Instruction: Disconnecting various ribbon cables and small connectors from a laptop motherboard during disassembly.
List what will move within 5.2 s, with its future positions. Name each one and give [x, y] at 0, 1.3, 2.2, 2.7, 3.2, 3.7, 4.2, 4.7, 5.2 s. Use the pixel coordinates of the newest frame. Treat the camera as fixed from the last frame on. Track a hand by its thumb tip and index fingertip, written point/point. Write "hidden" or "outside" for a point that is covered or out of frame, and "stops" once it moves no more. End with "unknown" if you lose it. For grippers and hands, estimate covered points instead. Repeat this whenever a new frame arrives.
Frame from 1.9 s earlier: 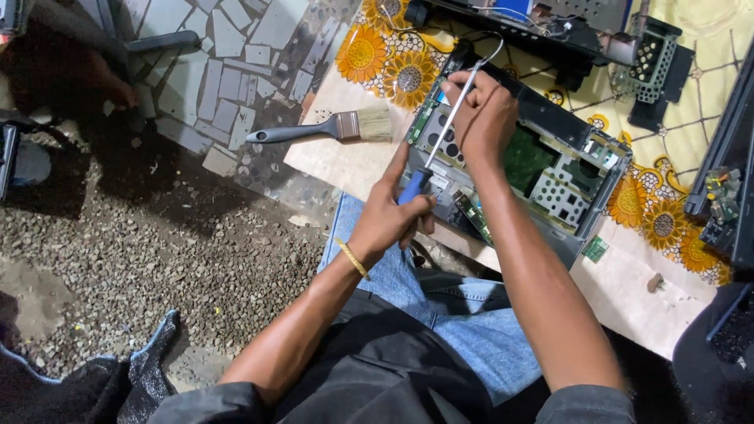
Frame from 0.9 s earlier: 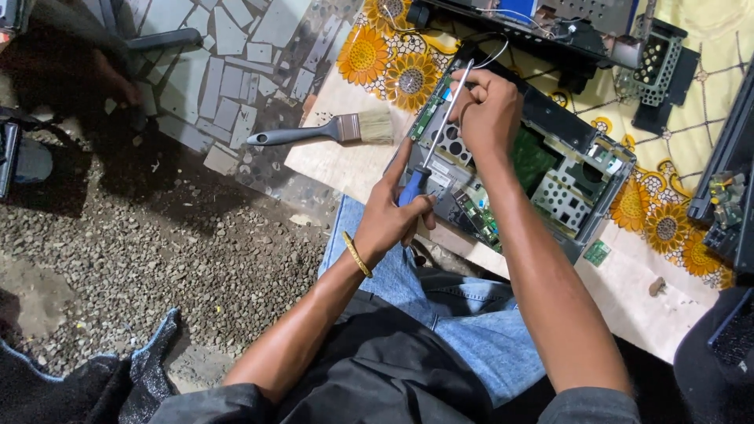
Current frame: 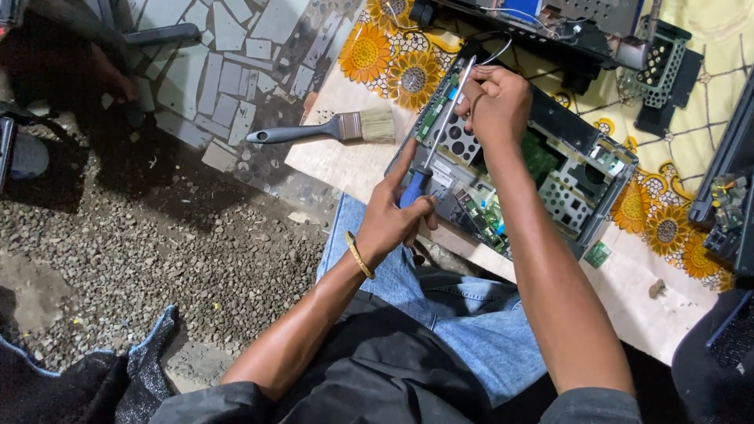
blue-handled screwdriver: [432, 148] [428, 140] [455, 160] [450, 158] [394, 103] [408, 103] [405, 108] [402, 97] [402, 97]
left hand: [430, 203]/[414, 137] [421, 194]/[409, 128] [429, 203]/[418, 135] [423, 204]/[422, 141] [386, 142]/[377, 120] [416, 168]/[415, 134] [390, 182]/[400, 161] [356, 208]/[362, 192] [361, 208]/[365, 197]
right hand: [467, 83]/[464, 79] [457, 83]/[467, 71] [447, 85]/[462, 77] [453, 87]/[465, 81] [453, 89]/[463, 81] [447, 91]/[461, 79] [465, 86]/[469, 80] unknown

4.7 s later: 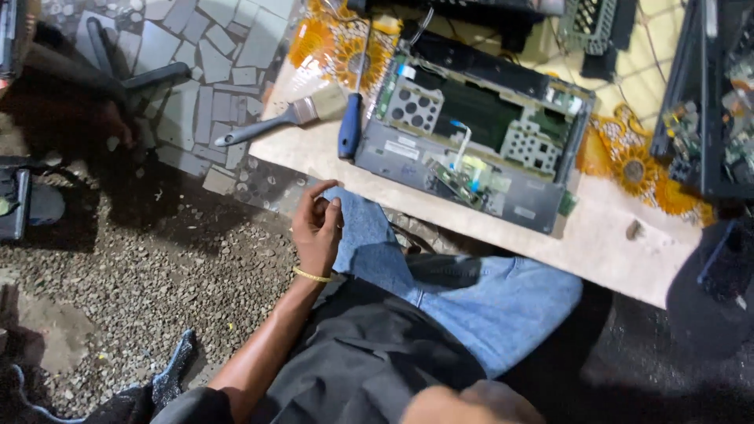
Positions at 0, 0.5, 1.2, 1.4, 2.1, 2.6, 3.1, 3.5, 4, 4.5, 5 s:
left hand: [332, 200]/[336, 184] [338, 199]/[340, 189] [370, 137]/[338, 126] [368, 134]/[342, 130] [364, 130]/[341, 129] [365, 130]/[342, 129] [384, 170]/[388, 161] [413, 205]/[423, 177] [436, 231]/[449, 193] [437, 224]/[436, 177] [431, 207]/[425, 183]

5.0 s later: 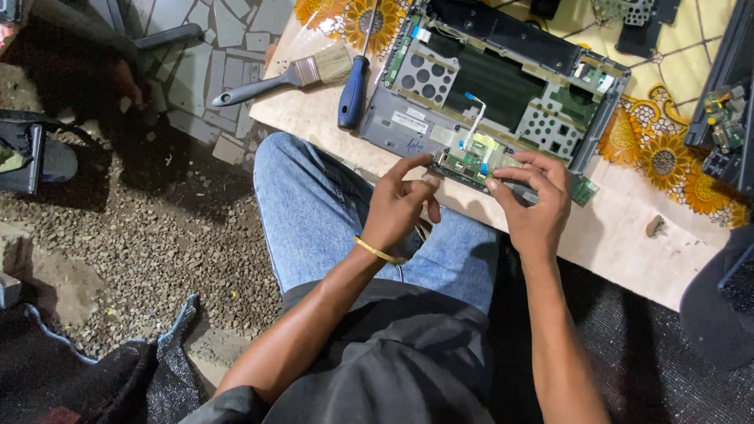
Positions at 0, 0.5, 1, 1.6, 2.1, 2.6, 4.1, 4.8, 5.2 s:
left hand: [435, 182]/[432, 157] [435, 178]/[435, 151] [436, 174]/[438, 150] [434, 173]/[436, 145] [436, 177]/[437, 146] [448, 195]/[463, 149] [443, 199]/[461, 152] [448, 197]/[460, 152] [446, 195]/[458, 146]
right hand: [487, 176]/[497, 170] [514, 186]/[517, 183] [516, 178]/[507, 170] [508, 170]/[506, 164] [512, 171]/[508, 166] [515, 176]/[518, 169] [511, 169]/[509, 160] stops

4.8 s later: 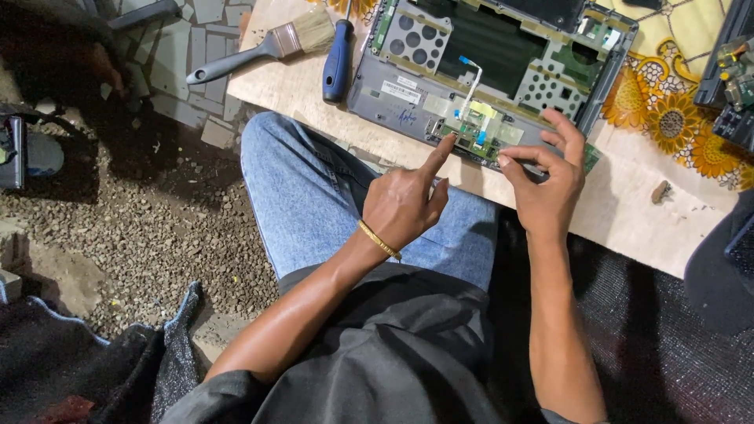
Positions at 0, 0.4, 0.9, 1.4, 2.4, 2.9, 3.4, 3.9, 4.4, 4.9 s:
small green circuit board with metal bracket: [467, 140] [468, 143] [469, 142] [471, 144] [463, 142] [466, 144] [469, 143] [483, 153] [483, 153] [466, 135]
left hand: [441, 182]/[451, 133] [438, 180]/[448, 126] [438, 179]/[448, 126] [438, 185]/[444, 135] [434, 187]/[439, 135] [434, 187]/[441, 135] [449, 165]/[464, 128] [467, 120]/[472, 132] [478, 125]/[466, 142] [461, 158]/[468, 151]
right hand: [504, 152]/[502, 144] [505, 151]/[504, 141] [508, 152]/[507, 141] [511, 147]/[512, 142] [486, 134]/[492, 125] [496, 121]/[500, 116] [497, 121]/[500, 120] [509, 119]/[501, 116] [488, 129]/[492, 130] [486, 136]/[485, 130]

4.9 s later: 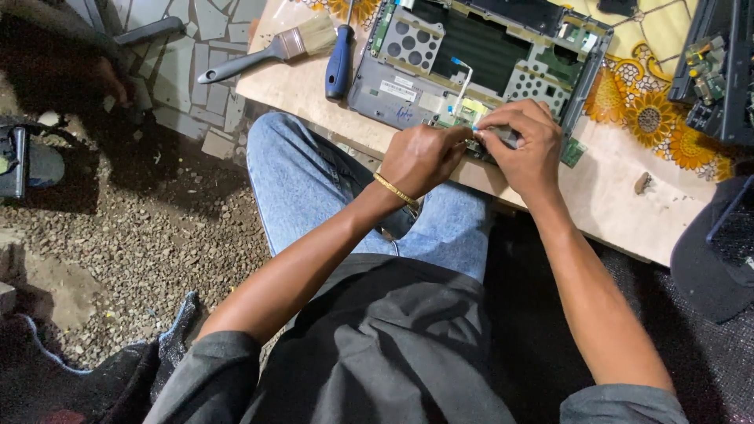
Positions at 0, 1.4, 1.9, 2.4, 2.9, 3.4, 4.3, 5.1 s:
left hand: [455, 151]/[462, 145] [447, 160]/[468, 138] [444, 160]/[465, 134] [442, 162]/[464, 137] stops

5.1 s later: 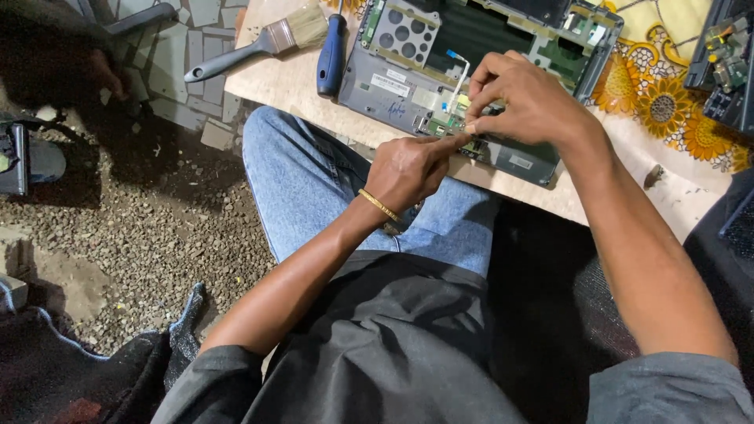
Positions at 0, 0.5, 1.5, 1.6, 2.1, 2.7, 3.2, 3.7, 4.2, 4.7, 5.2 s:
left hand: [438, 160]/[462, 137] [447, 156]/[465, 130] [437, 102]/[446, 91] [438, 104]/[448, 100] [452, 112]/[450, 107] [435, 110]/[453, 99] [434, 113]/[450, 102] [437, 112]/[453, 98] [444, 97]/[452, 94] [452, 101]/[450, 97] [442, 105]/[445, 89]
right hand: [471, 132]/[474, 123] [476, 128]/[479, 125] [466, 114]/[472, 99] [461, 116]/[471, 102] [463, 111]/[470, 104] [468, 104]/[470, 99] [464, 113]/[464, 104] [462, 106]/[466, 98] [467, 101]/[466, 93] [464, 102]/[462, 96] [458, 101]/[463, 102]

